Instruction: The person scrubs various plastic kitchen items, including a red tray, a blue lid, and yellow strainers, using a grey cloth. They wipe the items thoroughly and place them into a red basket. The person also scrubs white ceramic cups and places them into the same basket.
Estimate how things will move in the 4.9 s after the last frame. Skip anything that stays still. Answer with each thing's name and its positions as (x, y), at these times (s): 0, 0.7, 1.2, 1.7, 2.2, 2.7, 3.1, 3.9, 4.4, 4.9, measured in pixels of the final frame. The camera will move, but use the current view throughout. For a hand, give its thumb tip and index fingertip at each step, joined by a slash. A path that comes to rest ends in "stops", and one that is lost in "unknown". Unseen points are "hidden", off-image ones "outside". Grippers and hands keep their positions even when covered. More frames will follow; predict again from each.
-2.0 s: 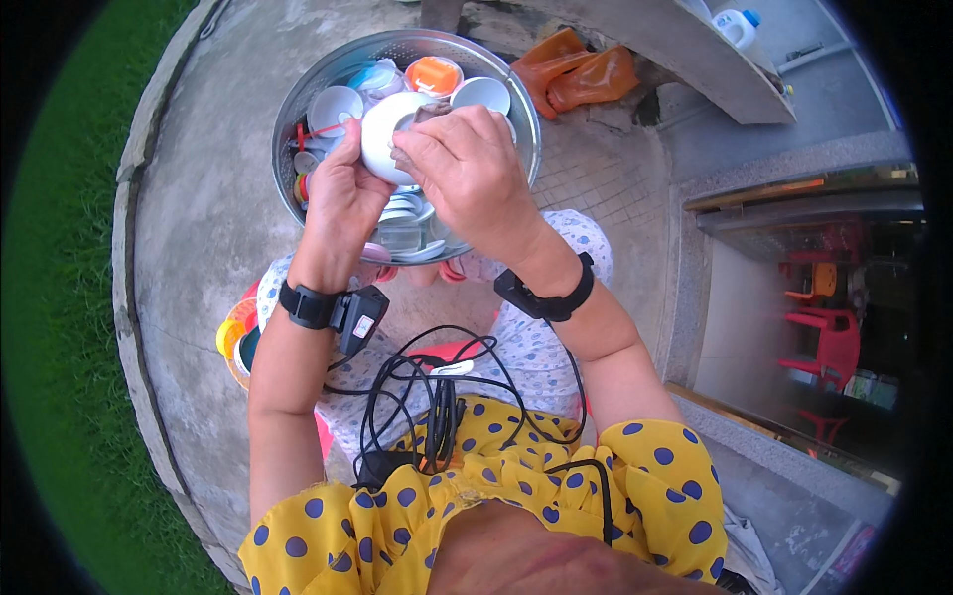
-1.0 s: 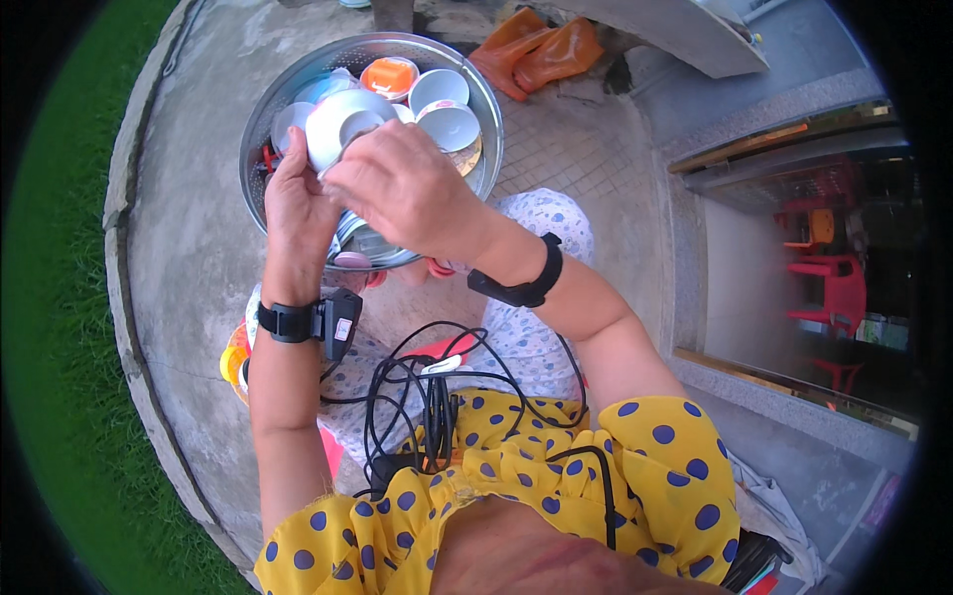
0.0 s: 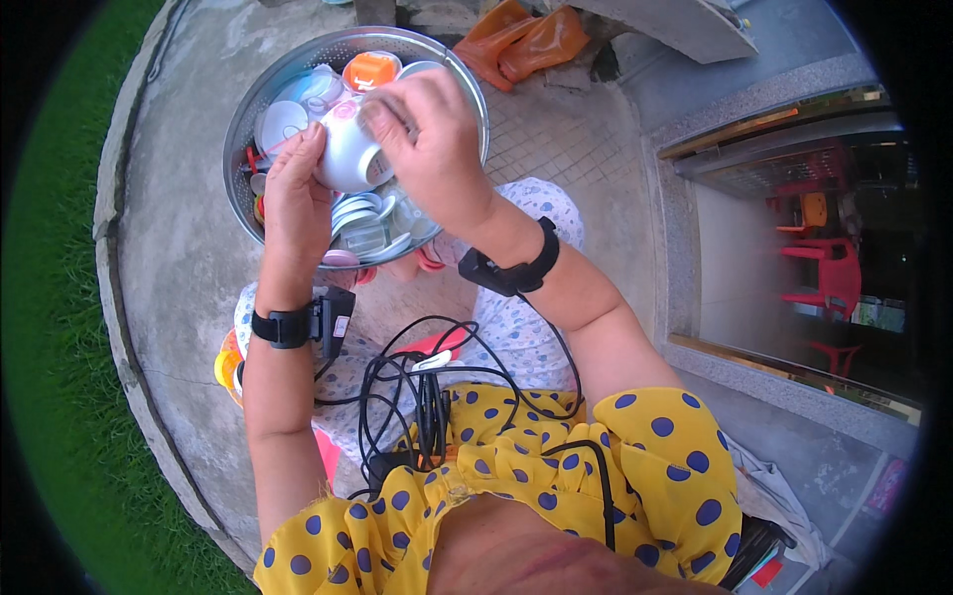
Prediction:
white ceramic bowl with pink flowers: (353, 147) (376, 168) (333, 132) (316, 144) (316, 162) (320, 167) (319, 129) (341, 128) (312, 128) (194, 363)
grey cloth: (381, 116) (404, 95) (339, 124) (353, 114) (372, 162) (377, 162) (417, 82) (355, 162) (454, 78) (428, 100)
left hand: (305, 129)/(331, 119) (323, 136)/(354, 123) (276, 133)/(310, 114) (272, 142)/(307, 106) (282, 151)/(309, 122) (280, 149)/(312, 116) (259, 133)/(286, 112) (281, 127)/(309, 112) (241, 105)/(277, 88) (187, 337)/(194, 334)
right hand: (370, 118)/(381, 101) (385, 96)/(402, 80) (330, 165)/(323, 138) (348, 150)/(348, 127) (378, 91)/(314, 116) (337, 192)/(311, 150) (402, 75)/(407, 67) (341, 171)/(344, 152) (435, 65)/(432, 50) (415, 71)/(411, 62)

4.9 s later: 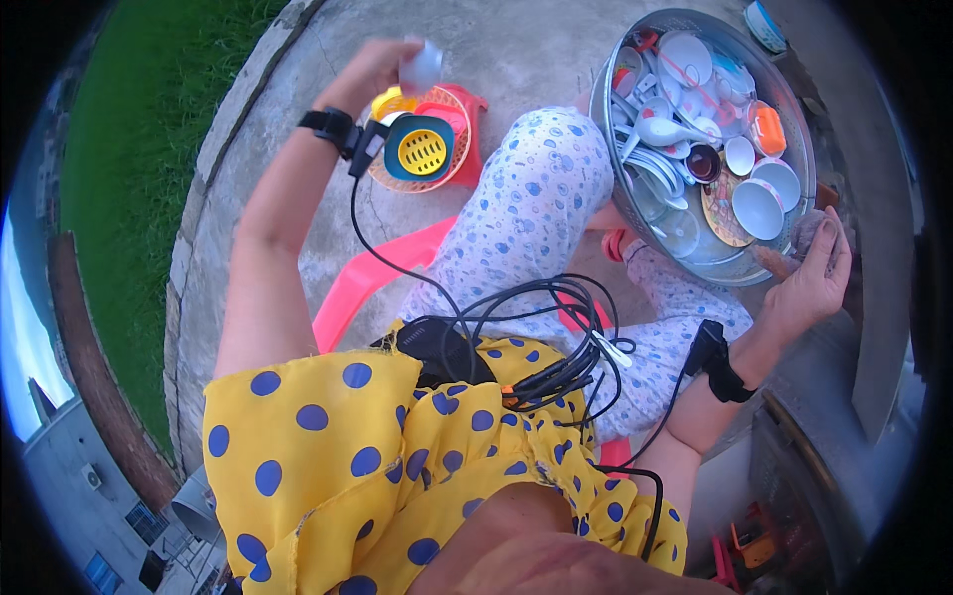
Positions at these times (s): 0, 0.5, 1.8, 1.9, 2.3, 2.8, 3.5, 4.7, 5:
white ceramic bowl with pink flowers: (420, 67) (444, 104) stops
grey cloth: (809, 238) (800, 233) (798, 237) (796, 236) (815, 256) (820, 265) (774, 206) (785, 179) (814, 253)
white ceramic bowl with pink flowers: (756, 210) (756, 210) (756, 210) (756, 210) (756, 210) (760, 219) (732, 234) (754, 215) (774, 216)
left hand: (418, 42)/(423, 48) (449, 113)/(443, 110) (426, 119)/(437, 112) (420, 114)/(431, 107) (642, 19)/outside (755, 204)/(770, 196) (745, 226)/(739, 220) (770, 163)/(734, 200) (785, 140)/(793, 175)
right hand: (831, 225)/(829, 211) (820, 220)/(817, 208) (822, 225)/(821, 210) (821, 224)/(817, 209) (844, 255)/(843, 243) (848, 269)/(845, 255) (762, 211)/(784, 189) (734, 238)/(766, 204) (814, 236)/(802, 201)

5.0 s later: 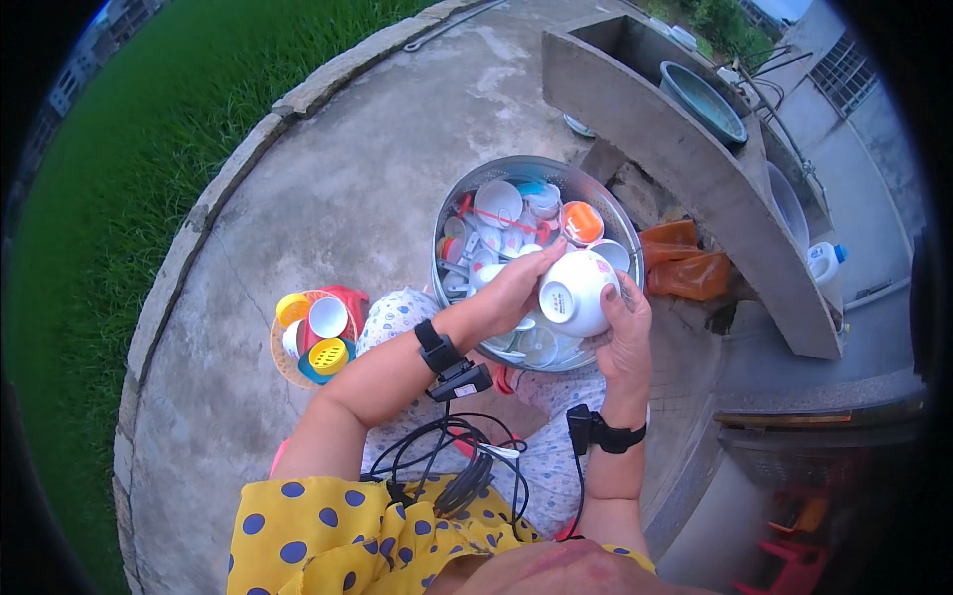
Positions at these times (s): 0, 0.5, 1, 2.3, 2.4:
grey cloth: (622, 295) (631, 287) (575, 288) stops
white ceramic bowl with pink flowers: (578, 293) (572, 285) (559, 296) (557, 248) (557, 248)
left hand: (560, 235)/(586, 252) (555, 232)/(576, 240) (544, 240)/(561, 282) (515, 218)/(555, 221) (514, 217)/(553, 220)
right hand: (608, 285)/(600, 266) (646, 273)/(636, 267) (569, 284)/(583, 268) stops

